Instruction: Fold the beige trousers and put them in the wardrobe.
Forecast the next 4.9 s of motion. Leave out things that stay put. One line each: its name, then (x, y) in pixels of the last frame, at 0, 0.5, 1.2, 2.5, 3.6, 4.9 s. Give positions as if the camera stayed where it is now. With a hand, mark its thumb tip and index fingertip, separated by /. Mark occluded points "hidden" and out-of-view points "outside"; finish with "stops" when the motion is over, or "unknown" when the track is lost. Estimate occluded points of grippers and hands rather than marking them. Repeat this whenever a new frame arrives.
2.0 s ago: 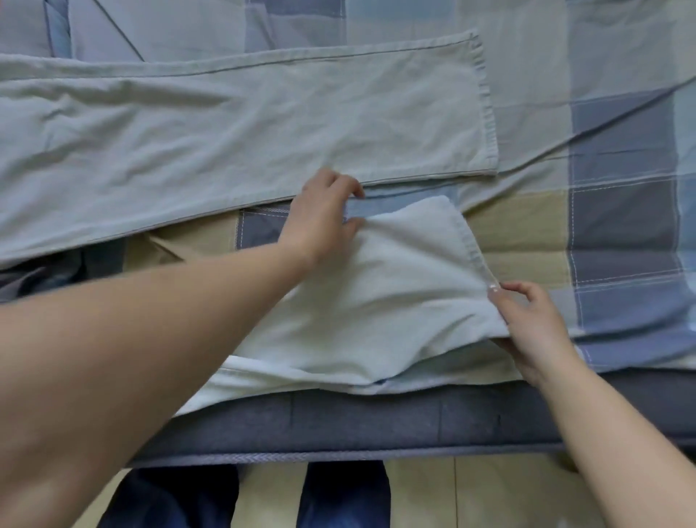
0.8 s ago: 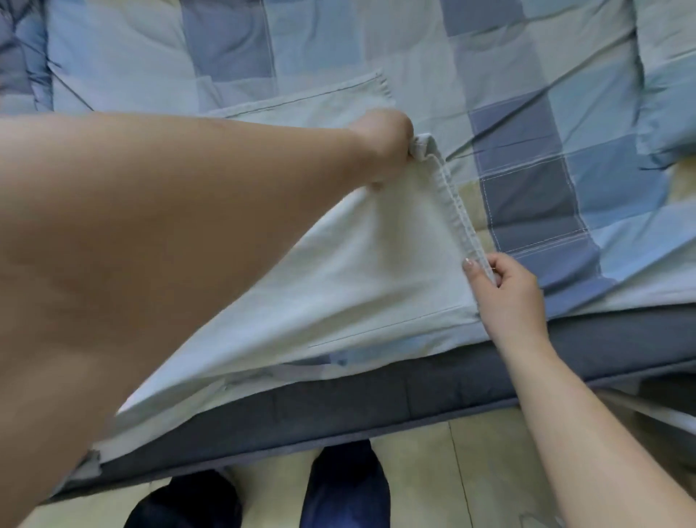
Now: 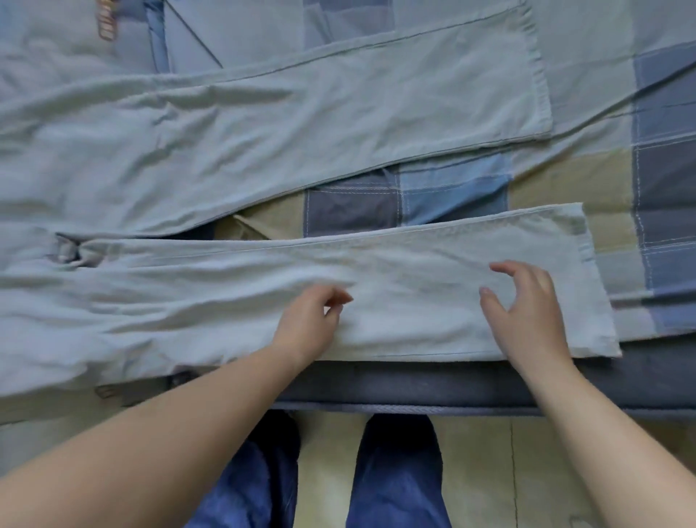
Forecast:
beige trousers: (239, 267) (239, 267) (190, 194) (128, 254) outside (79, 153)
left hand: (337, 304)/(350, 299) (125, 321)/(135, 312) (72, 279)/(71, 240) outside outside outside
right hand: (484, 287)/(489, 264) (180, 324)/(180, 307) (82, 241)/(96, 252) (74, 376)/(85, 373) outside (98, 151)/(85, 155)

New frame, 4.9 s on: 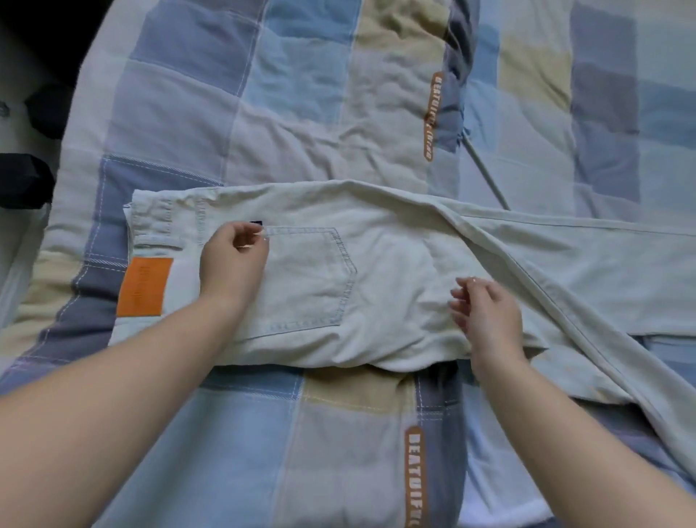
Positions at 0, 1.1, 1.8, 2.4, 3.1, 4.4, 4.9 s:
beige trousers: (435, 272) (477, 296) (486, 307) (531, 296) (662, 300) (636, 265) (632, 300)
left hand: (261, 235)/(262, 228) (339, 338)/(346, 348) (394, 378)/(390, 382) (668, 432)/(651, 430) outside (644, 321)/(652, 309) (672, 375)/(679, 356)
right hand: (471, 281)/(457, 281) (411, 338)/(407, 358) (500, 379)/(495, 401) outside outside outside outside

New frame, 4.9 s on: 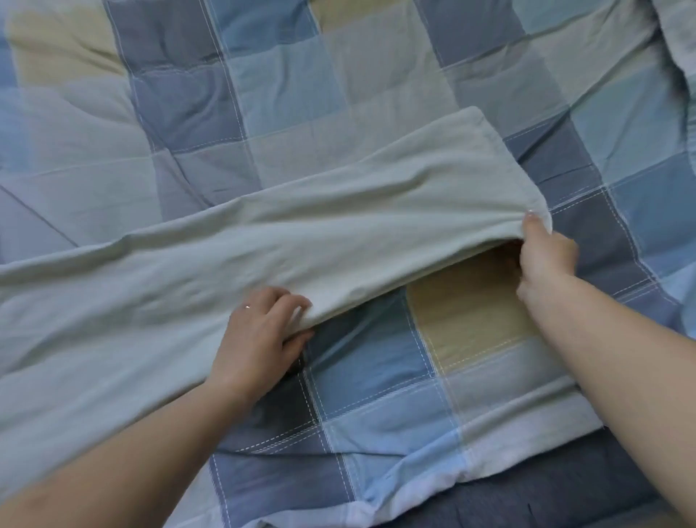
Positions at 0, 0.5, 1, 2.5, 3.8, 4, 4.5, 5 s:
beige trousers: (228, 272) (262, 253) (359, 252) (133, 338) outside outside outside outside
left hand: (304, 339)/(304, 311) (311, 308)/(308, 302) (390, 171)/(395, 144) (264, 44)/(288, 110) outside outside outside (113, 327)/(123, 283)
right hand: (523, 211)/(515, 232) (525, 205)/(509, 223) (513, 228)/(501, 236) (273, 215)/(287, 205) outside outside outside/(43, 353) (113, 412)/(115, 414)

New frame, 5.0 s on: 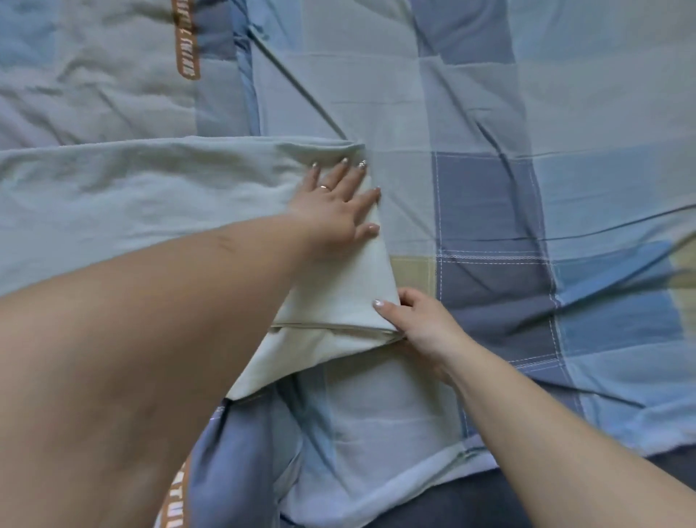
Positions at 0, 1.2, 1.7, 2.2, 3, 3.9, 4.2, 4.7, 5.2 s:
beige trousers: (217, 201) (9, 256) outside outside (50, 285) (61, 283) (52, 283) (19, 379) hidden
left hand: (378, 222)/(379, 183) (226, 337)/(188, 294) unknown
right hand: (370, 301)/(372, 304) outside outside outside (116, 345)/(113, 336) (54, 255)/(114, 233) (68, 257)/(93, 260) (106, 323)/(137, 314) unknown

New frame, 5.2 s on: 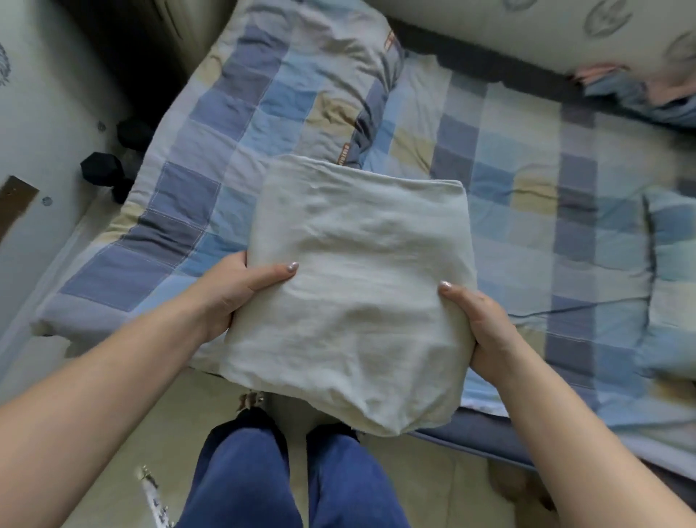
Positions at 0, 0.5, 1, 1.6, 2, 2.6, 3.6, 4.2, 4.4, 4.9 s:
beige trousers: (353, 294) (404, 406) outside hidden hidden hidden hidden hidden hidden hidden
left hand: (297, 267)/(296, 261) (344, 341)/(357, 329) outside unknown
right hand: (437, 285)/(426, 286) outside/(529, 479) outside unknown

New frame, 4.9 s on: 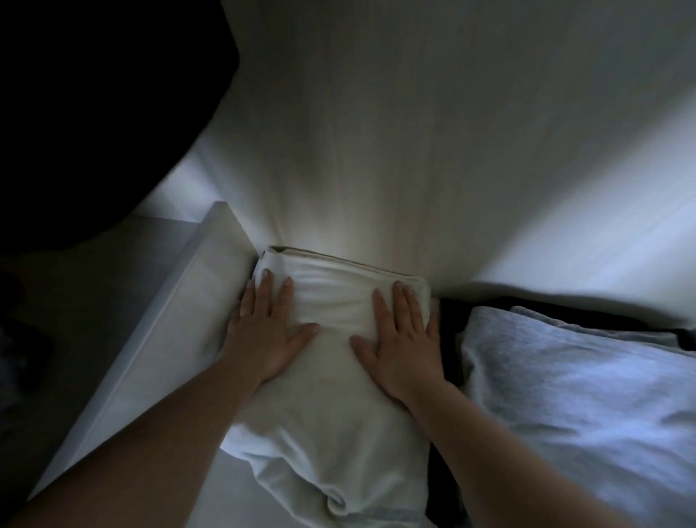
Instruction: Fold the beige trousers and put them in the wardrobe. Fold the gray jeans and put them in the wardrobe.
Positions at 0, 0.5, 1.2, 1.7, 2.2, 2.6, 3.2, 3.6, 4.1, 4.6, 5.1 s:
left hand: (315, 322)/(284, 277) (245, 468)/(253, 454) unknown
right hand: (354, 334)/(378, 288) (360, 439)/(329, 416) unknown

